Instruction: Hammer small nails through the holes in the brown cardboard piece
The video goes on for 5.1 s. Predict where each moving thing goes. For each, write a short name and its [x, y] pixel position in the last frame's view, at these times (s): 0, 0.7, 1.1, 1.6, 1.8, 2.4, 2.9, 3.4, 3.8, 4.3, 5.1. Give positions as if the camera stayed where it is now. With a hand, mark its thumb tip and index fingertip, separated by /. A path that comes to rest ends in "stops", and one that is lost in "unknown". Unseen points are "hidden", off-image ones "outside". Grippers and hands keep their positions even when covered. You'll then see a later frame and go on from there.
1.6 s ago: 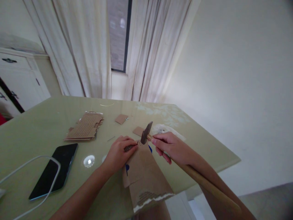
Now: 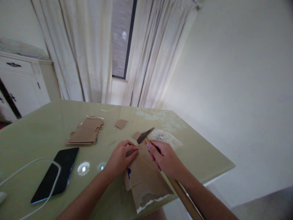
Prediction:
hammer with wooden handle: [168, 175] [167, 172] [164, 151] [154, 155] [153, 155] [153, 155] [154, 156] [154, 154] [154, 154] [154, 155] [179, 162]
small metal nail: hidden hidden hidden hidden [112, 144] [134, 132] [134, 140] [137, 145] [138, 147] [138, 146] [140, 145]
left hand: [137, 151]/[139, 152] [138, 154]/[137, 144] [134, 147]/[131, 137] [112, 142]/[110, 141] [112, 143]/[110, 146] [135, 133]/[130, 130] [134, 140]/[132, 141] [136, 144]/[136, 146] [137, 146]/[137, 147] [137, 146]/[138, 147] [139, 146]/[140, 147]
right hand: [147, 145]/[151, 158] [146, 147]/[150, 159] [149, 130]/[146, 134] [144, 134]/[140, 136] [142, 134]/[139, 136] [143, 134]/[139, 135] [143, 135]/[139, 136] [144, 135]/[140, 136] [144, 135]/[140, 136] [144, 135]/[140, 136] [154, 138]/[157, 146]

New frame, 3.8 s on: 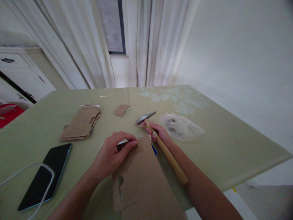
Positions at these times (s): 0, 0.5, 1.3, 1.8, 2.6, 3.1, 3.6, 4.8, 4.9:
hammer with wooden handle: [163, 146] [163, 146] [203, 184] [200, 204] [186, 196] [185, 187] [168, 143] [162, 145] [163, 145]
left hand: [135, 141]/[136, 142] [135, 141]/[136, 142] [137, 141]/[140, 141] [138, 142]/[141, 143] [140, 147]/[141, 147] [144, 154]/[141, 134] [111, 129]/[111, 128] [118, 132]/[120, 131] [119, 132]/[120, 132]
right hand: [147, 123]/[143, 123] [148, 123]/[143, 123] [153, 136]/[161, 148] [151, 142]/[161, 163] [148, 144]/[157, 164] [148, 143]/[157, 159] [151, 120]/[147, 121] [147, 121]/[144, 122] [147, 121]/[144, 122]

